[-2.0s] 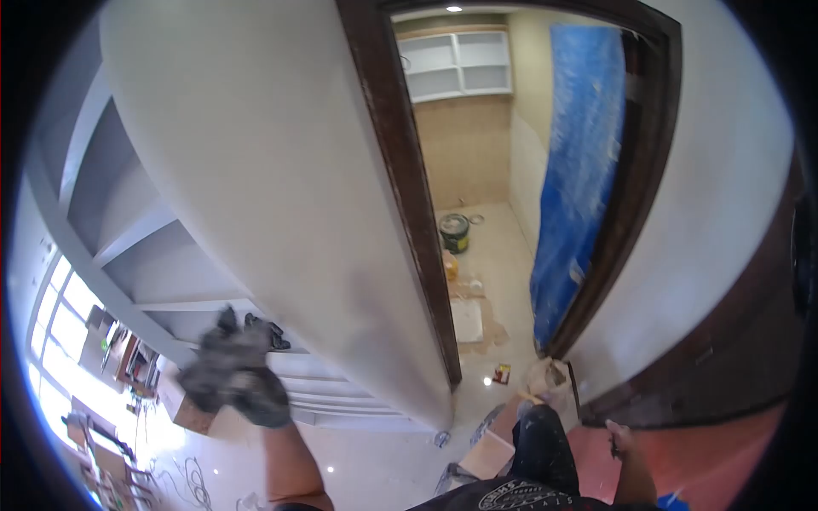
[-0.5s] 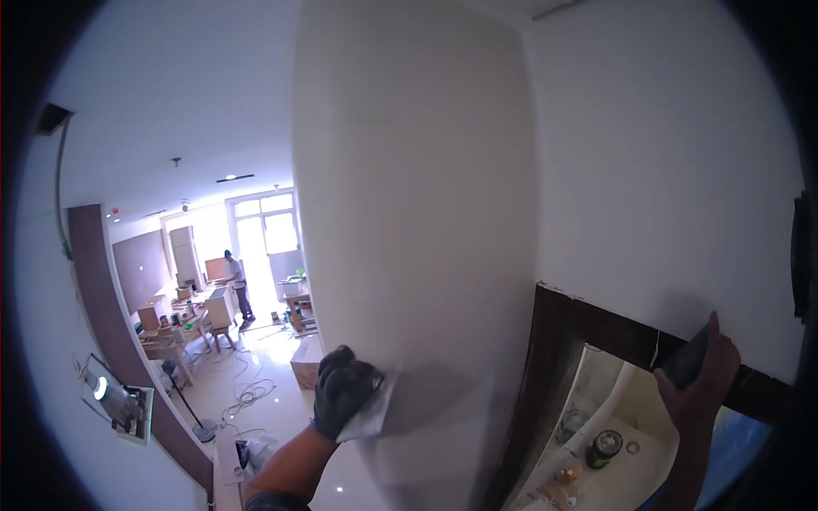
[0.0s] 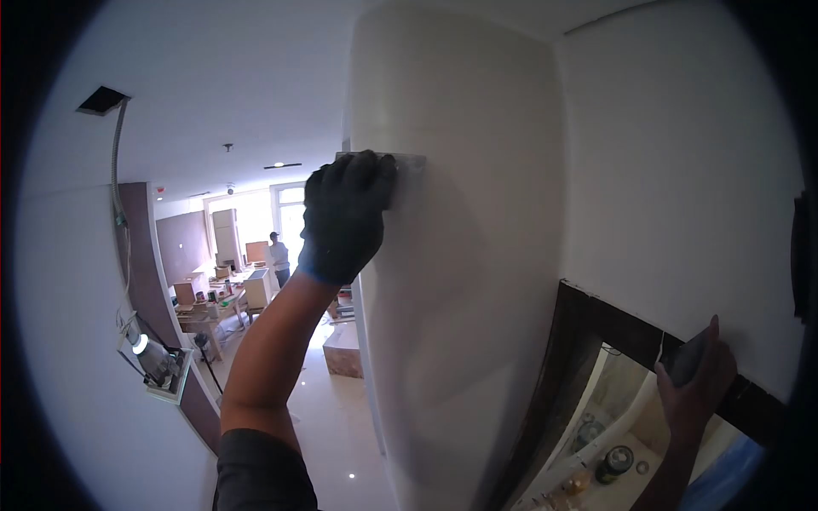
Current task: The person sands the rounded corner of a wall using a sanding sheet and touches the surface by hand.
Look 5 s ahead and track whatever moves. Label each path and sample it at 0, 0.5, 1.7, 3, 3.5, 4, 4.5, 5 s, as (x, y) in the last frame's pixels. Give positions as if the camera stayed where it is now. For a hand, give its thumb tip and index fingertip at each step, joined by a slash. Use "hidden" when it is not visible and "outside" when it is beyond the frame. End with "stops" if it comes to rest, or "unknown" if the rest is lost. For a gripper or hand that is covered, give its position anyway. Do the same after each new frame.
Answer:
worn crumpled sanding sheet: (397, 175) (393, 157) (375, 456) hidden hidden hidden hidden hidden
flat gray sanding sheet: (688, 358) (687, 359) (553, 508) (381, 309) (414, 162) (391, 158) stops
left hand: (374, 183)/(386, 166) (370, 167)/(385, 143) (373, 460)/(374, 458) (341, 322)/(352, 300) (406, 207)/(393, 177) (404, 207)/(395, 186) (359, 196)/(337, 173) (364, 183)/(371, 152)
right hand: (670, 373)/(718, 320) (672, 369)/(719, 318) outside/(556, 490) (396, 350)/(416, 291) (430, 188)/(411, 152) (402, 182)/(388, 150) (394, 187)/(392, 160) (398, 203)/(436, 147)

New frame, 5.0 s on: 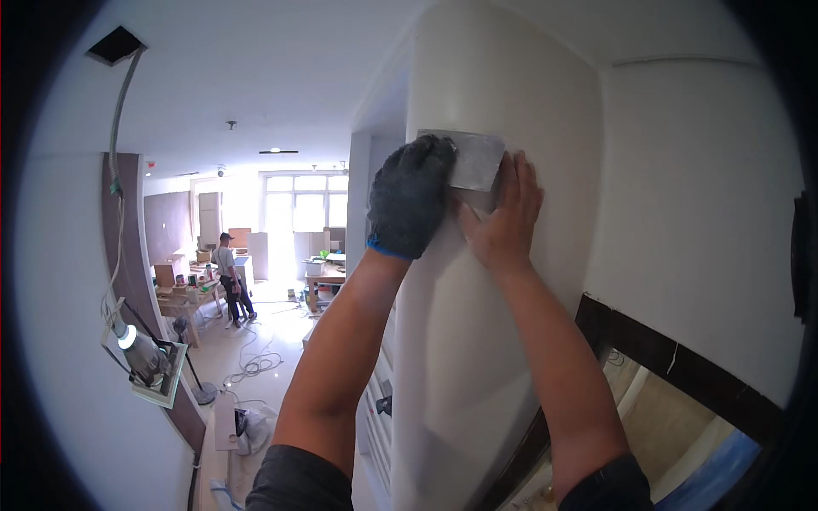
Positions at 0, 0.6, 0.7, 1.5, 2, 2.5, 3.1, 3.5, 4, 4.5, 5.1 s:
flat gray sanding sheet: (465, 160) (470, 158) (468, 160) (454, 156) (462, 157) (464, 157) (464, 160) (469, 165) (464, 165) (450, 156) (444, 154)
left hand: (435, 178)/(450, 147) (432, 173)/(453, 144) (431, 173)/(451, 145) (415, 173)/(435, 145) (426, 173)/(443, 144) (431, 177)/(447, 147) (431, 175)/(445, 146) (435, 178)/(448, 148) (430, 179)/(441, 148) (410, 172)/(428, 143) (402, 166)/(420, 142)

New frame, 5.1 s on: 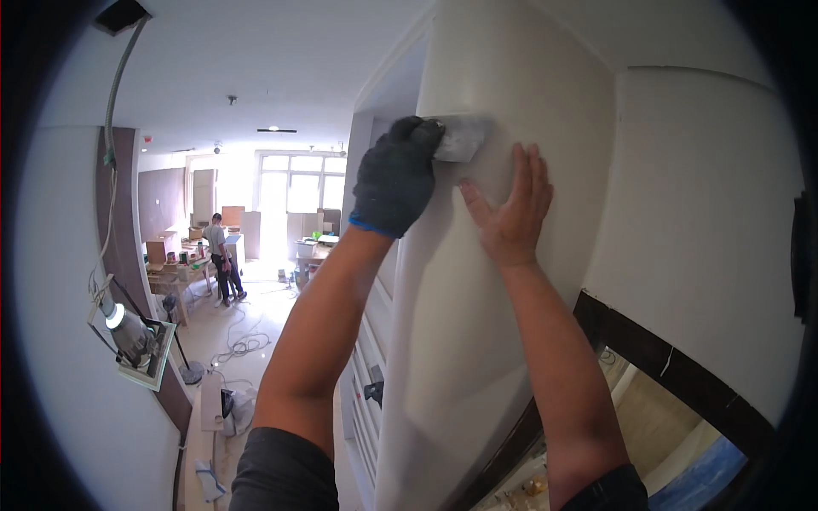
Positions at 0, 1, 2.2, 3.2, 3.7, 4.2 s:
flat gray sanding sheet: (456, 138) (463, 61) (478, 65) (467, 68) (473, 76) (467, 75)
left hand: (412, 147)/(432, 123) (434, 64)/(436, 44) (450, 56)/(457, 38) (440, 63)/(441, 42) (447, 62)/(453, 43) (442, 62)/(450, 41)

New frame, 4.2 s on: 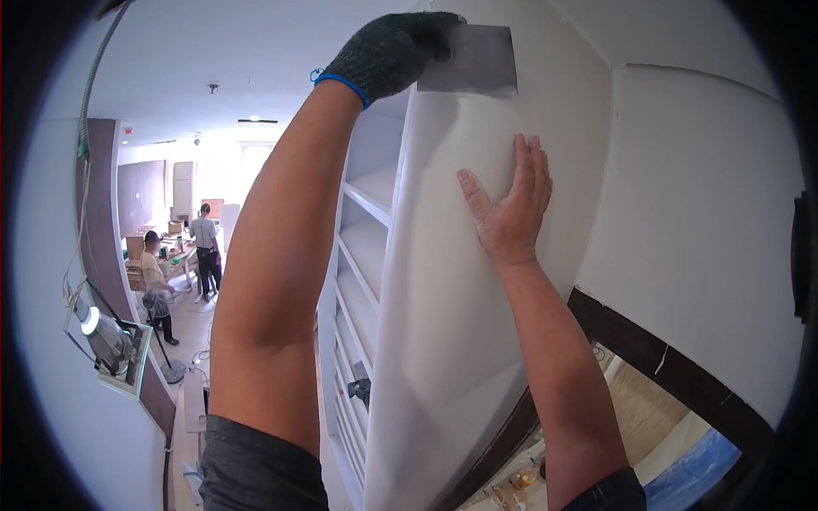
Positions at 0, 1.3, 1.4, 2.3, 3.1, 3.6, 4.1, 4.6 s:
flat gray sanding sheet: (469, 59) (492, 41) (501, 27) (483, 53) (469, 58) (472, 51) (467, 60) (467, 47)
left hand: (443, 43)/(452, 22) (437, 85)/(386, 31) (448, 149)/(375, 96) (480, 250)/(402, 190) (476, 253)/(399, 193) stops

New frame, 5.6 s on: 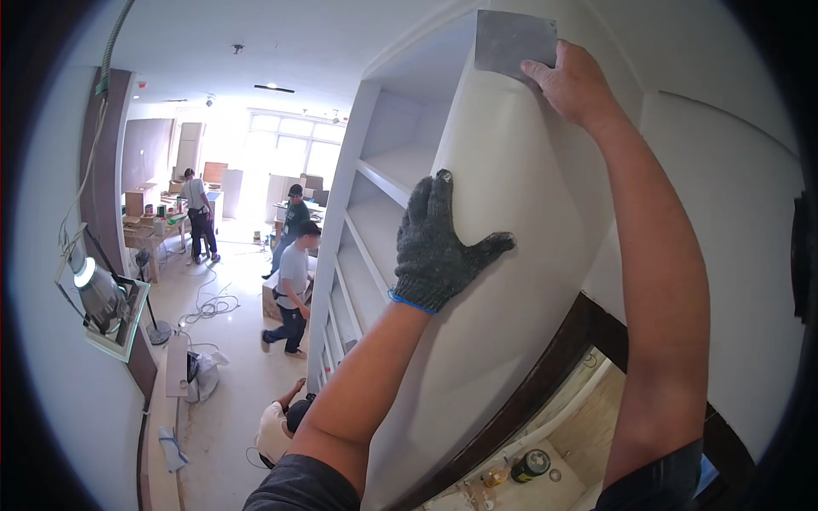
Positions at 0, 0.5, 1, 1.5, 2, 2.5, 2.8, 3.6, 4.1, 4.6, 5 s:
flat gray sanding sheet: (515, 45) (500, 50) (526, 58) (532, 60) (530, 58) (534, 57) (531, 59) (531, 57) (536, 59) (530, 59) (526, 58)
right hand: (523, 67)/(543, 64) (511, 68)/(529, 58) (535, 77)/(552, 82) (541, 80)/(559, 89) (540, 77)/(557, 83) (543, 80)/(563, 87) (541, 79)/(555, 87) (538, 78)/(551, 87) (541, 81)/(555, 93) (537, 78)/(554, 90) (535, 79)/(555, 92)

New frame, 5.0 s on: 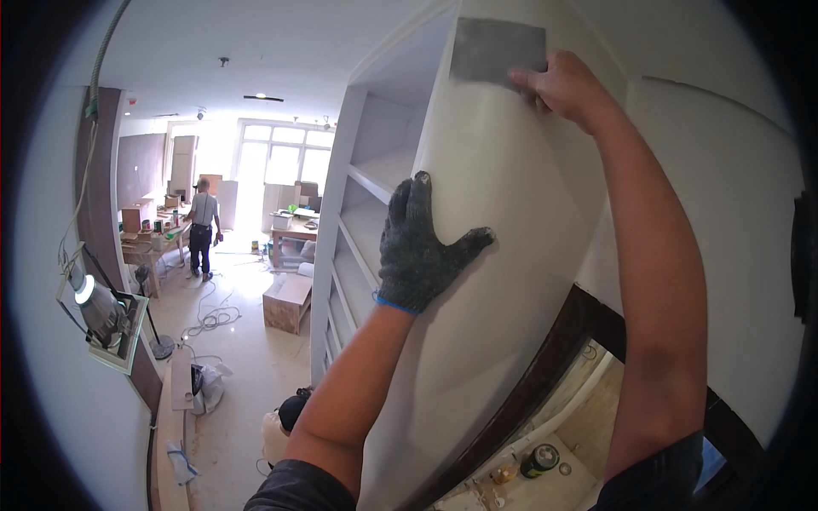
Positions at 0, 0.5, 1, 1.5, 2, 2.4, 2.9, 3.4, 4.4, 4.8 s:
flat gray sanding sheet: (498, 52) (486, 70) (473, 371) (466, 401) (466, 410) (455, 413) (416, 135) (458, 111) (468, 106) hidden
left hand: (483, 238)/(420, 179) (484, 238)/(409, 181) (454, 392)/(450, 388) (450, 417)/(448, 411) (451, 421)/(451, 417) (453, 423)/(454, 402) (397, 171)/(407, 133) (416, 118)/(447, 94) (441, 110)/(447, 93) (374, 174)/(379, 158)
right hand: (508, 73)/(530, 84) (501, 99)/(517, 100) (477, 261)/(452, 199) (445, 142)/(461, 84) (457, 171)/(466, 121) (473, 158)/(480, 113) (471, 141)/(514, 96) (471, 142)/(513, 94) (474, 137)/(512, 94) (477, 141)/(510, 87)

